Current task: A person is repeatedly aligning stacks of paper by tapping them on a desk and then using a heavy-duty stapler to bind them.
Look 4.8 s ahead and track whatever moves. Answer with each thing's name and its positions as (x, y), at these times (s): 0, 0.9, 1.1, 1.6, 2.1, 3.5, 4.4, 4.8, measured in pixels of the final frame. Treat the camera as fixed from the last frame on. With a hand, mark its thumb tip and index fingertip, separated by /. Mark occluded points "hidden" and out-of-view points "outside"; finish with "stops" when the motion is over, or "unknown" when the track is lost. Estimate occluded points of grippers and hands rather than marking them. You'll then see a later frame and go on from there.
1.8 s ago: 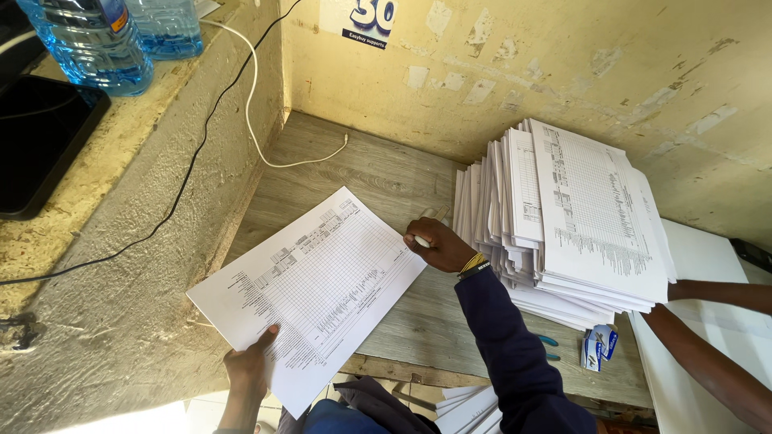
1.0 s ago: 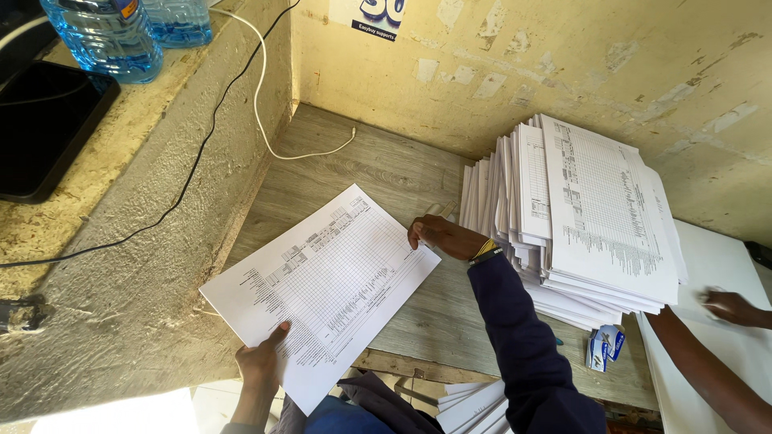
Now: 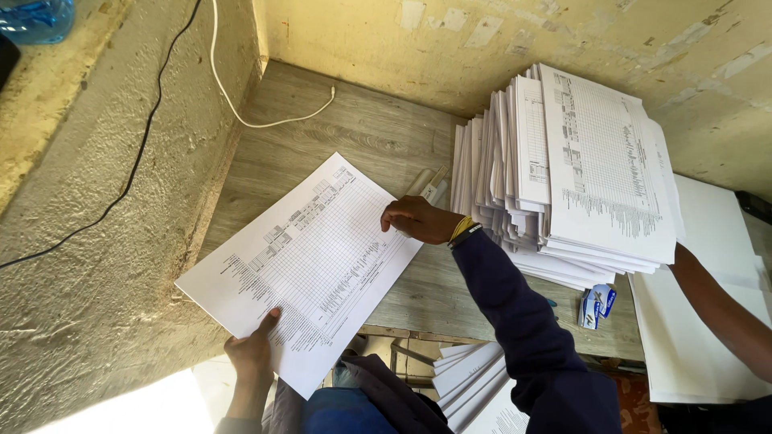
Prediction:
set of printed sheets: (304, 268) (307, 263) (304, 265) (320, 288) (331, 292) (323, 289) (332, 313) (335, 311)
heavy-duty stapler: (421, 198) (415, 207) (427, 200) (416, 219) (413, 216) (408, 206) (399, 215) (399, 211)
left hand: (279, 314)/(258, 336) (276, 309)/(248, 333) (274, 311)/(256, 315) (286, 332)/(276, 351) (301, 342)/(272, 359) (292, 336)/(277, 338) (296, 357)/(273, 375) (300, 355)/(290, 358)
right hand: (390, 224)/(385, 238) (375, 249)/(370, 259) (388, 213)/(391, 227) (408, 205)/(400, 216) (410, 205)/(400, 216) (365, 243)/(358, 248) (394, 194)/(386, 203) (395, 193)/(387, 203)

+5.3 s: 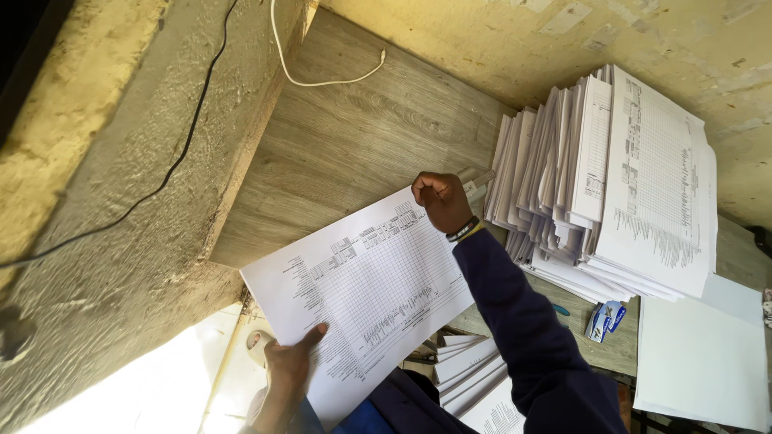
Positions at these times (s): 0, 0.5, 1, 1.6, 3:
set of printed sheets: (359, 297) (356, 291) (364, 294) (347, 306) (330, 307)
heavy-duty stapler: (468, 190) (472, 194) (455, 216) (463, 214) (404, 172)
left hand: (327, 331)/(307, 330) (325, 324)/(309, 330) (323, 327)/(293, 341) (315, 328)/(293, 327) (280, 338)/(262, 332)
right hand: (428, 198)/(421, 210) (424, 197)/(419, 206) (441, 193)/(432, 204) (421, 197)/(410, 201) (412, 363)/(406, 338)

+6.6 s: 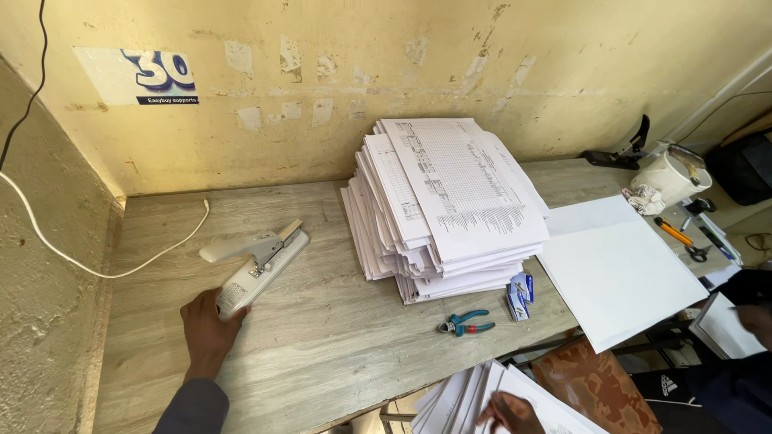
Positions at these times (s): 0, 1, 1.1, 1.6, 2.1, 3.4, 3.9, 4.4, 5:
set of printed sheets: (545, 410) (519, 398) stops
heavy-duty stapler: (262, 269) (256, 237) (255, 239) (254, 239) (252, 240) (249, 240) (251, 239) (254, 239) (242, 251)
set of printed sheets: (464, 183) (458, 181) (459, 183) (459, 179) (457, 179) (459, 177) (458, 175) (464, 180) (401, 302)
left hand: (252, 310)/(224, 290) (257, 275)/(224, 262) (256, 275)/(224, 263) (255, 274)/(222, 262) (255, 274)/(222, 262) (253, 274)/(220, 261) (254, 273)/(220, 260) (257, 268)/(219, 259) (289, 366)/(302, 358)
right hand: (489, 389)/(479, 406) (430, 275)/(452, 245) (434, 271)/(451, 245) (430, 267)/(451, 242) (439, 255)/(452, 246) (450, 254)/(473, 237) (484, 242)/(489, 254) (483, 236)/(480, 245) (441, 406)/(432, 415)

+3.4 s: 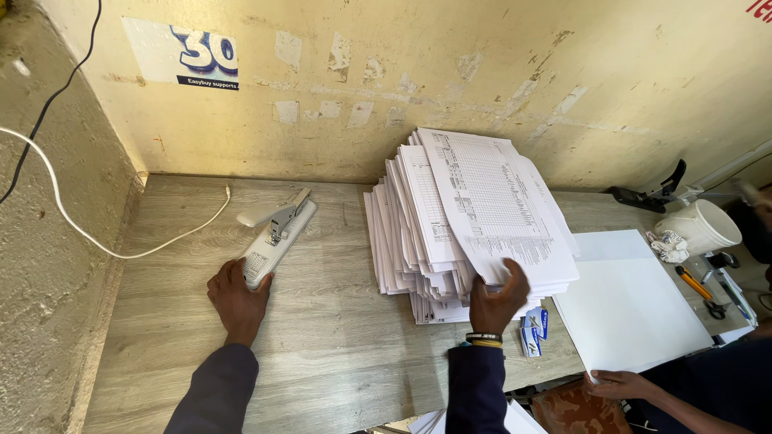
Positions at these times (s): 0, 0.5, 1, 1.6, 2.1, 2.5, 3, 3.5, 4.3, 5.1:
set of printed sheets: (495, 201) (493, 199) (497, 204) (418, 320) outside (298, 424) (317, 354) (327, 356) (329, 343) (352, 350)
left hand: (274, 273)/(243, 256) (275, 273)/(244, 255) (280, 268)/(243, 254) (301, 376)/(314, 368) outside outside/(211, 421) (201, 421)/(185, 416) (224, 400)/(213, 419) (220, 410)/(216, 399) (232, 433)/(240, 418)
right hand: (480, 283)/(507, 269) (517, 276)/(519, 288) (515, 268)/(512, 277) outside outside (398, 413)/(388, 397) (439, 377)/(439, 358) (446, 366)/(437, 356) (455, 357)/(458, 339) (443, 354)/(444, 342)

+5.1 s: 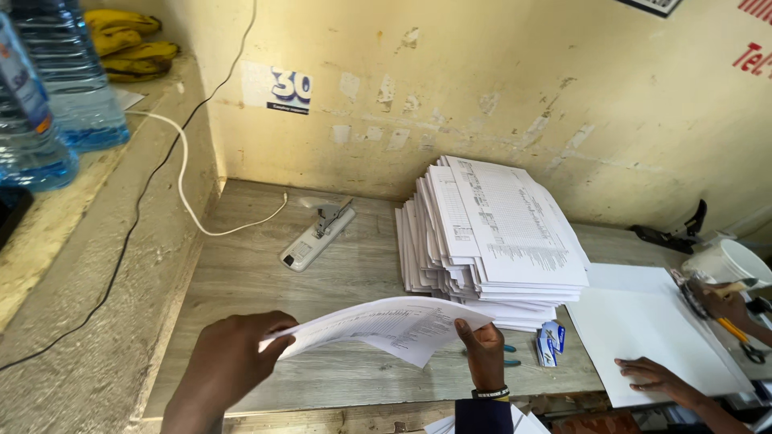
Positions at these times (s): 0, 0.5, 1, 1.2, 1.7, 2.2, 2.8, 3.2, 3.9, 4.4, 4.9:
set of printed sheets: (380, 325) (343, 363) (400, 310) (369, 290) (374, 271) (354, 286) (362, 303) (354, 302) (368, 268) (361, 296) (358, 302)
left hand: (292, 345)/(297, 338) (399, 339)/(408, 332) (353, 310)/(338, 322) (311, 299)/(283, 336) (303, 294)/(287, 319) (293, 312)/(286, 323) (302, 327)/(297, 328) (288, 270)/(296, 264) (304, 292)/(297, 288) (301, 322)/(297, 327) (310, 280)/(304, 267)
right hand: (459, 329)/(460, 323) (447, 343)/(465, 367) (468, 342)/(458, 328) (454, 332)/(427, 319) (435, 300)/(433, 285) (408, 320)/(402, 319) (401, 335)/(393, 336) (398, 337)/(390, 337) (413, 315)/(408, 319) (395, 335)/(390, 331) (397, 335)/(391, 327)

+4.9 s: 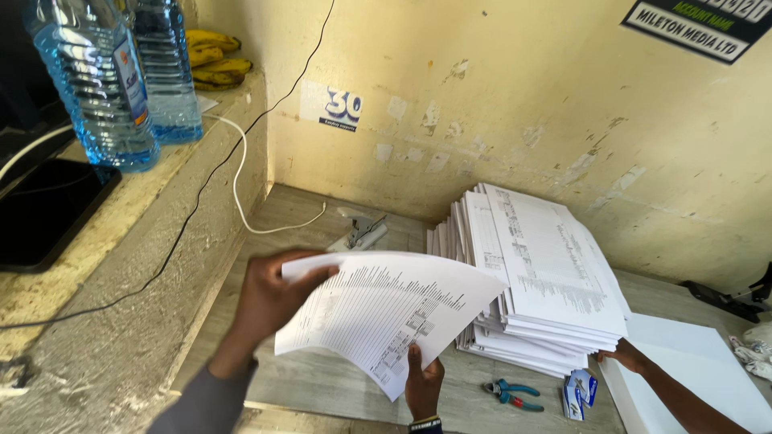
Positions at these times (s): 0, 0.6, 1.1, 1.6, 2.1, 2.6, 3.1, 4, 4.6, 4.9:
set of printed sheets: (380, 311) (394, 317) (392, 321) (372, 294) (378, 306) (366, 331) (375, 300) (361, 313) (361, 327) (365, 314)
left hand: (338, 280)/(335, 267) (396, 281)/(403, 269) (399, 281)/(406, 280) (337, 270)/(327, 267) (295, 299)/(270, 314) (288, 325)/(279, 332) (292, 295)/(277, 311) (282, 310)/(278, 309) (280, 337)/(275, 334) (283, 320)/(279, 316)
right hand: (414, 352)/(410, 345) (411, 352)/(403, 346) (408, 352)/(401, 351) (448, 362)/(454, 347) (464, 338)/(466, 332) (451, 355)/(451, 348) (466, 330)/(463, 330) (444, 337)/(442, 333) (432, 357)/(436, 347) (440, 351)/(442, 343)

